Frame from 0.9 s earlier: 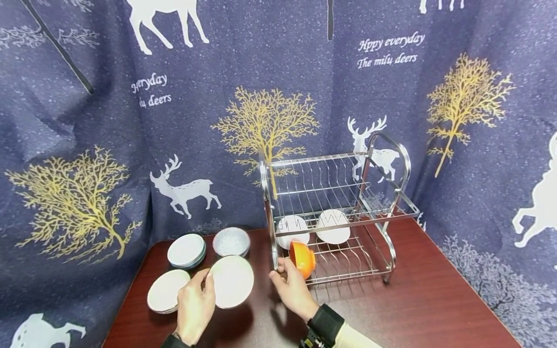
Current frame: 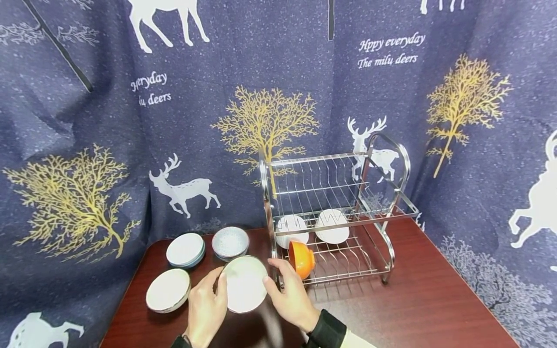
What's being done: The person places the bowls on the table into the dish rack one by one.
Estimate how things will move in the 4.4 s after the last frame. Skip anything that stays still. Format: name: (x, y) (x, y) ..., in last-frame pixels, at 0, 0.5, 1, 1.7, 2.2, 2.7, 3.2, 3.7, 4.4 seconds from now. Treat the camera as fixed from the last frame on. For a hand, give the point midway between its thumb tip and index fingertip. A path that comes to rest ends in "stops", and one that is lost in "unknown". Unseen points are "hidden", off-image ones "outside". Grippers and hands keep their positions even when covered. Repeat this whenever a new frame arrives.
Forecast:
white bowl with red flower pattern: (244, 284) (247, 283) (250, 284) (276, 268) (294, 258) (305, 251) (314, 241) (324, 234) (332, 234)
left hand: (221, 273) (224, 273) (229, 274) (247, 270) (269, 270) (274, 270) (276, 273) stops
right hand: (265, 270) (264, 278) (268, 279) (291, 256) (309, 250) (321, 246) (330, 242) (339, 238) (339, 238)

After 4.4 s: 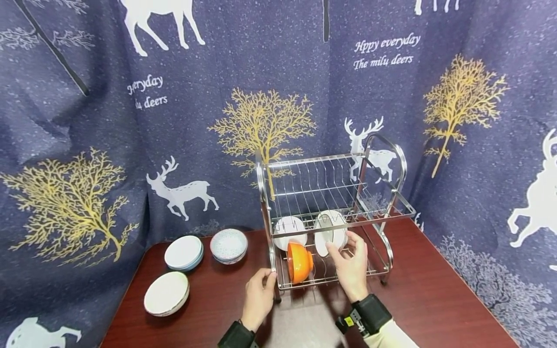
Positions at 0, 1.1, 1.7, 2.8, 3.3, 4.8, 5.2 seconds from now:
white bowl with red flower pattern: (330, 235) (318, 250) (312, 257) (310, 259) (310, 259) (307, 256) (306, 257)
right hand: (337, 239) (318, 254) (310, 258) (308, 257) (310, 258) (302, 247) (293, 248)

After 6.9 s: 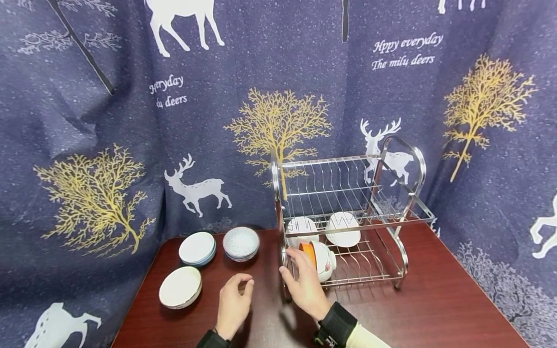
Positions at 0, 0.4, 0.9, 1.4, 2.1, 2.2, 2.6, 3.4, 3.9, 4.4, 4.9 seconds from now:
cream-white ceramic bowl: (180, 288) (180, 288) (180, 288) (180, 288) (180, 287) (180, 288) (180, 288) (180, 287) (184, 286) (199, 278) (221, 277)
left hand: (251, 281) (226, 283) (192, 280) (171, 286) (159, 296) (160, 297) (163, 301) (161, 302) (167, 298) (182, 290) (203, 285)

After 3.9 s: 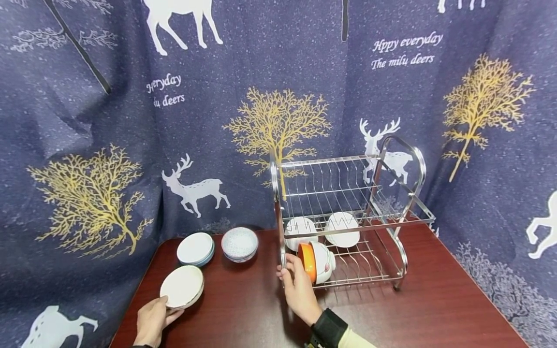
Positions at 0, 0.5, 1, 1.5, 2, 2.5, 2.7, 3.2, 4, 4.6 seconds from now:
cream-white ceramic bowl: (182, 287) (197, 280) (220, 279) (241, 281) (254, 284) (259, 279) (260, 275) (264, 274) (279, 269) (288, 266)
left hand: (165, 300) (180, 292) (201, 287) (223, 286) (234, 285) (239, 280) (241, 277) (244, 276) (263, 279) (284, 283)
right hand: (283, 264) (283, 264) (283, 264) (282, 265) (283, 265) (281, 265) (279, 268) (281, 270) (294, 257) (304, 251)

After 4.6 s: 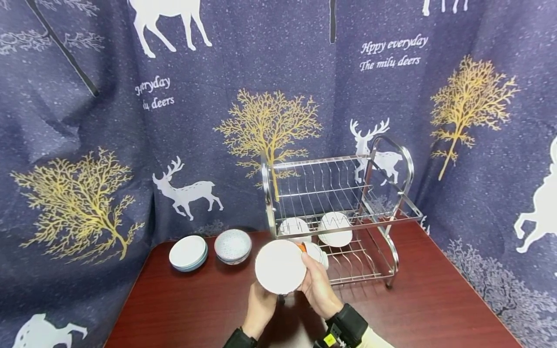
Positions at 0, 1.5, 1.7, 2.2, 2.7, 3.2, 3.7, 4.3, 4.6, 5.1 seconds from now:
cream-white ceramic bowl: (280, 267) (311, 248) (317, 245) (328, 239) (336, 237) (340, 241) (334, 251) (325, 257) stops
right hand: (296, 251) (329, 247) (334, 244) (346, 240) (353, 238) (352, 242) (338, 248) (327, 255) stops

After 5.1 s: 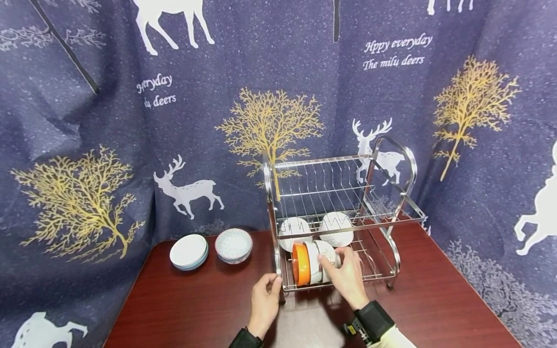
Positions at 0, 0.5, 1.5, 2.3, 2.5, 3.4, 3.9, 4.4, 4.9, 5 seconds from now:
left hand: (280, 281) (280, 280) (280, 281) (271, 280) (266, 280) (227, 262) (216, 257) stops
right hand: (328, 256) (328, 254) (294, 252) (277, 261) (275, 263) (275, 265) (277, 264) (276, 269) stops

